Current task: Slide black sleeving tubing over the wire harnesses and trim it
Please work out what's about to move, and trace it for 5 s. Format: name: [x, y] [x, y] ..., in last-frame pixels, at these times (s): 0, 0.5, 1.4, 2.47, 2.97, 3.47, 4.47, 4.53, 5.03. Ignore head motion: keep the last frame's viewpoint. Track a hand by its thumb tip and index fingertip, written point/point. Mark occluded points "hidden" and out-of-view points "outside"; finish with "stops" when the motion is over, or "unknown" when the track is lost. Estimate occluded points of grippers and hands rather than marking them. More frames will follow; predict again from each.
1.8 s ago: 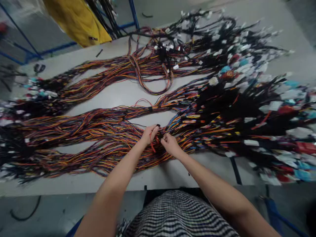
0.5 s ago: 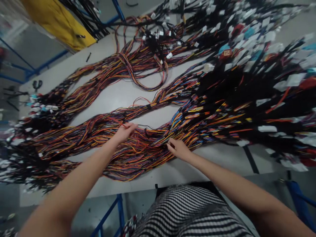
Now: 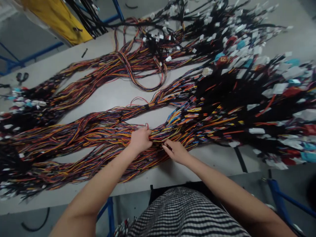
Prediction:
red-handled snips: [147, 128] [151, 141] [161, 170] [162, 157] [154, 134] [154, 140] [146, 130] [146, 130] hidden
multicoloured wire harness bundle: [157, 135] [152, 125] [156, 137] stops
multicoloured wire harness bundle: [147, 107] [147, 107] [147, 107] [147, 112] [148, 119] [147, 120] [151, 116] stops
black tape strip: [163, 144] [169, 165] hidden hidden hidden hidden hidden hidden hidden
left hand: [150, 140]/[150, 137] [150, 132]/[148, 126] [177, 175]/[175, 186] [173, 150]/[180, 154] [143, 113]/[146, 119] [143, 114]/[146, 123] [149, 121]/[147, 111] [149, 119]/[148, 111] [150, 122]/[146, 114]
right hand: [163, 146]/[166, 149] [171, 174]/[177, 177] [195, 143]/[190, 134] [158, 109]/[156, 99] [160, 116]/[161, 113] [149, 118]/[151, 119] [158, 120]/[158, 117] stops

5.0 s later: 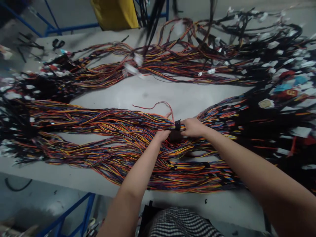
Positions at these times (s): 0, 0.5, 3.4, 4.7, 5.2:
multicoloured wire harness bundle: [178, 126] [181, 128] [172, 131] [178, 135] [179, 139]
black-sleeved harness branch with white connectors: [151, 36] [151, 36] [186, 89] [187, 94] [184, 92]
right hand: [183, 132]/[181, 128] [185, 133]/[183, 130] [185, 96]/[184, 100] [191, 105]/[192, 110] [178, 102]/[178, 110]

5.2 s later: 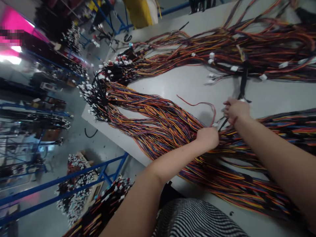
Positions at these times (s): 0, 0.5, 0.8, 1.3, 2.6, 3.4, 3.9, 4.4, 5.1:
red-handled snips: hidden [214, 123] [210, 123] [212, 128] [203, 123] [195, 152] [210, 156] [225, 161] [224, 160]
multicoloured wire harness bundle: [216, 136] [219, 131] [222, 131] [217, 131] [212, 128] [220, 102] [223, 103] stops
multicoloured wire harness bundle: [247, 182] [247, 182] [247, 182] [247, 182] [247, 182] [247, 182] [250, 180] [267, 199] [265, 195]
left hand: [214, 137]/[214, 134] [220, 131]/[218, 133] [223, 132]/[216, 134] [216, 138]/[214, 140] [211, 132]/[207, 130] [206, 157]/[206, 159] unknown
right hand: [230, 96]/[226, 105] [222, 109]/[224, 108] [224, 140]/[221, 128] [222, 132]/[222, 127] [213, 131]/[217, 121] [219, 110]/[222, 106] [253, 178]/[254, 174] [281, 205]/[275, 203] [277, 197]/[272, 193]

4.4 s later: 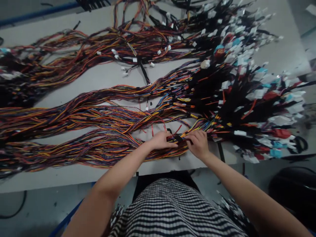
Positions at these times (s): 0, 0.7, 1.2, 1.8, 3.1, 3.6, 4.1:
red-handled snips: [159, 132] [158, 131] [165, 117] [156, 126] [171, 122] [168, 130] [153, 131]
multicoloured wire harness bundle: [180, 140] [178, 138] [177, 129] [174, 130] [175, 129] [176, 129] [174, 137]
left hand: [177, 145]/[171, 142] [176, 141]/[174, 135] [175, 125]/[171, 129] [172, 135]/[169, 129] [172, 136]/[172, 134] [172, 139]/[170, 139] [170, 142]/[170, 139]
right hand: [188, 137]/[185, 138] [185, 135]/[183, 134] [187, 126]/[184, 128] [178, 129]/[176, 130] [176, 131]/[175, 132] [182, 119]/[181, 121] [172, 125]/[172, 126]

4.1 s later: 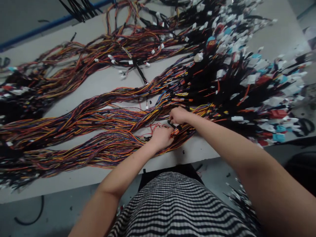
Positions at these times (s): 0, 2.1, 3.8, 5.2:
red-handled snips: [155, 128] [144, 107] hidden hidden
left hand: [171, 136]/[171, 134] [153, 108]/[151, 119] [111, 224]/[122, 227] [54, 211]/[55, 214]
right hand: [173, 121]/[173, 121] [167, 93]/[170, 99] [142, 233]/[138, 223] [40, 219]/[63, 212]

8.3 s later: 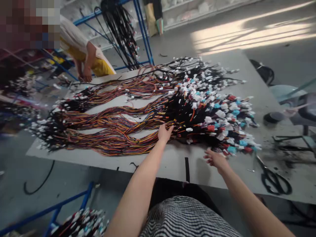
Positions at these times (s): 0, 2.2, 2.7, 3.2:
single wire harness with connectors: hidden hidden outside [296, 136]
thin metal tool: [252, 170] [252, 170] [252, 170] [251, 148]
left hand: [173, 125]/[169, 123] [239, 157]/[242, 160] [280, 137]/[270, 143] [287, 137]/[277, 142]

